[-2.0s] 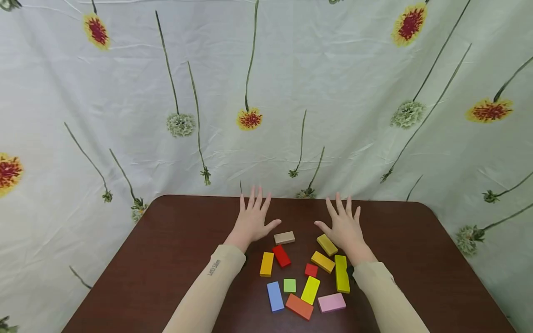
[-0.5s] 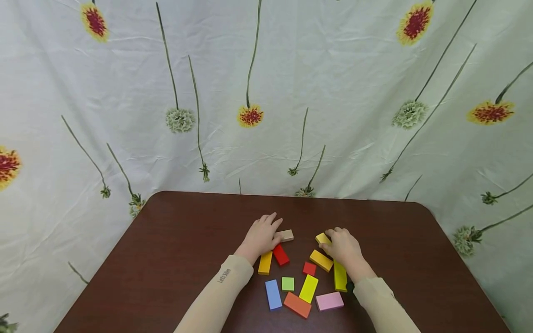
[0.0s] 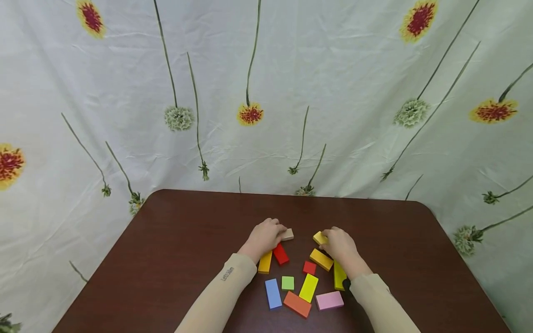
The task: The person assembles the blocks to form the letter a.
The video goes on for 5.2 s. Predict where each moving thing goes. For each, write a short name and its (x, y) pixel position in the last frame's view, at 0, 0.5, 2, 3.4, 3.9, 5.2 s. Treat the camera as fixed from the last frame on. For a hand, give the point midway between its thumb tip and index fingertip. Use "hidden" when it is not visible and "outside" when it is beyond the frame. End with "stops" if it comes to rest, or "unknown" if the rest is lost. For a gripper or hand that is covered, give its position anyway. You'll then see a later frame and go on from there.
pale yellow block: (321, 239) (311, 235) (296, 228) (297, 228) stops
long yellow block: (339, 275) (339, 275) (339, 275) (339, 275) (339, 275) (340, 264)
right hand: (311, 241) (301, 237) (287, 228) (290, 228) (289, 227) (326, 268)

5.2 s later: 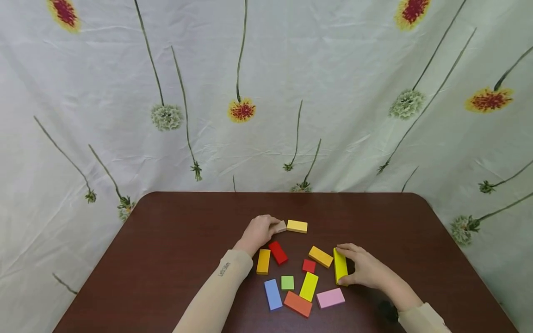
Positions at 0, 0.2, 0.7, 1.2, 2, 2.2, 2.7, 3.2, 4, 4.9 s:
long yellow block: (341, 265) (345, 257) (339, 245) (326, 245) (315, 246) stops
amber rectangular block: (321, 257) (321, 257) (321, 257) (312, 253) (306, 253) stops
left hand: (268, 225) (268, 225) (268, 225) (269, 224) (269, 225) (269, 225) (269, 225) (269, 225) (268, 226) (297, 247)
right hand: (325, 266) (329, 259) (326, 246) (313, 247) (302, 248) (302, 247) unknown

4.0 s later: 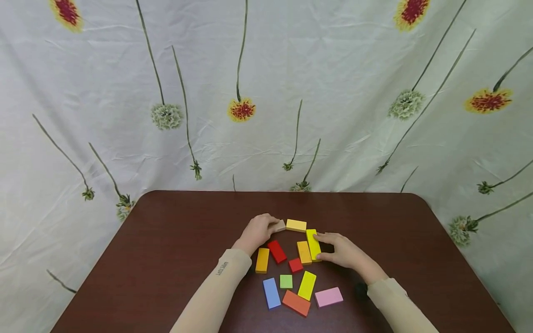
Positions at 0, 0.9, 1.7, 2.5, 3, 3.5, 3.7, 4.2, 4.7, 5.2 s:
amber rectangular block: (304, 253) (305, 252) (296, 263) (303, 263) stops
red rectangular block: (277, 252) (277, 252) (277, 252) (277, 252) (273, 260) (273, 251) (274, 250) (282, 252) (286, 259) (288, 264)
red square block: (296, 265) (296, 265) (296, 265) (296, 265) (296, 265) (296, 265) (296, 265) (296, 265) (284, 274) (284, 279)
left hand: (268, 225) (296, 246) (282, 260) (289, 264) (269, 243) (263, 247) (264, 246) (266, 252) (270, 258) (275, 262)

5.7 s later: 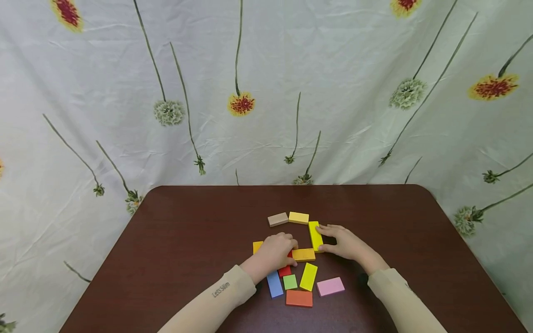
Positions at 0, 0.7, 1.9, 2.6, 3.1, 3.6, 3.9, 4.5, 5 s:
green square block: (290, 282) (290, 282) (290, 282) (290, 282) (288, 284) (303, 268) (319, 258) (324, 263) (321, 258)

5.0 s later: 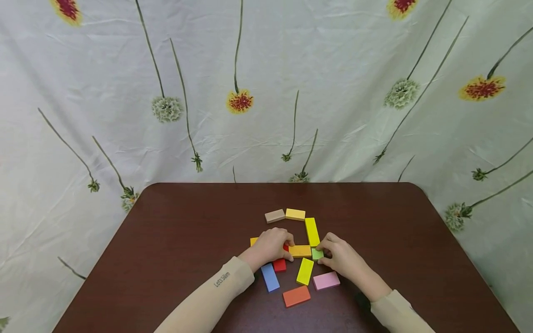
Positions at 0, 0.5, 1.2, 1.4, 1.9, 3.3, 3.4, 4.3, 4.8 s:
pink block: (326, 280) (326, 280) (324, 279) (326, 280) (326, 280) (321, 273) stops
right hand: (306, 256) (306, 256) (311, 275) (313, 285) (313, 284) (312, 276) (312, 275) (312, 262) (306, 255)

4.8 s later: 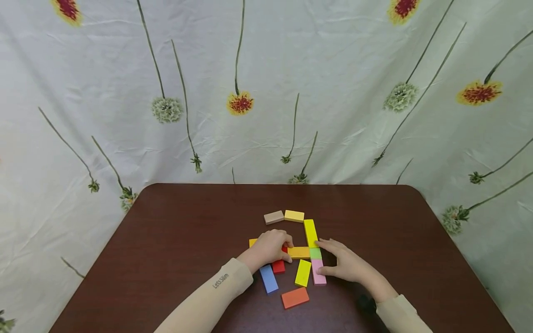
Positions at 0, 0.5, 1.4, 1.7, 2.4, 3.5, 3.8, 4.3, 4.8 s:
amber rectangular block: (252, 242) (252, 242) (252, 242) (252, 242) (256, 252) (256, 251) (257, 250) (257, 252) (257, 259)
left hand: (282, 254) (282, 254) (278, 244) (259, 235) (253, 246) (255, 245) (249, 248) (248, 252) (246, 259)

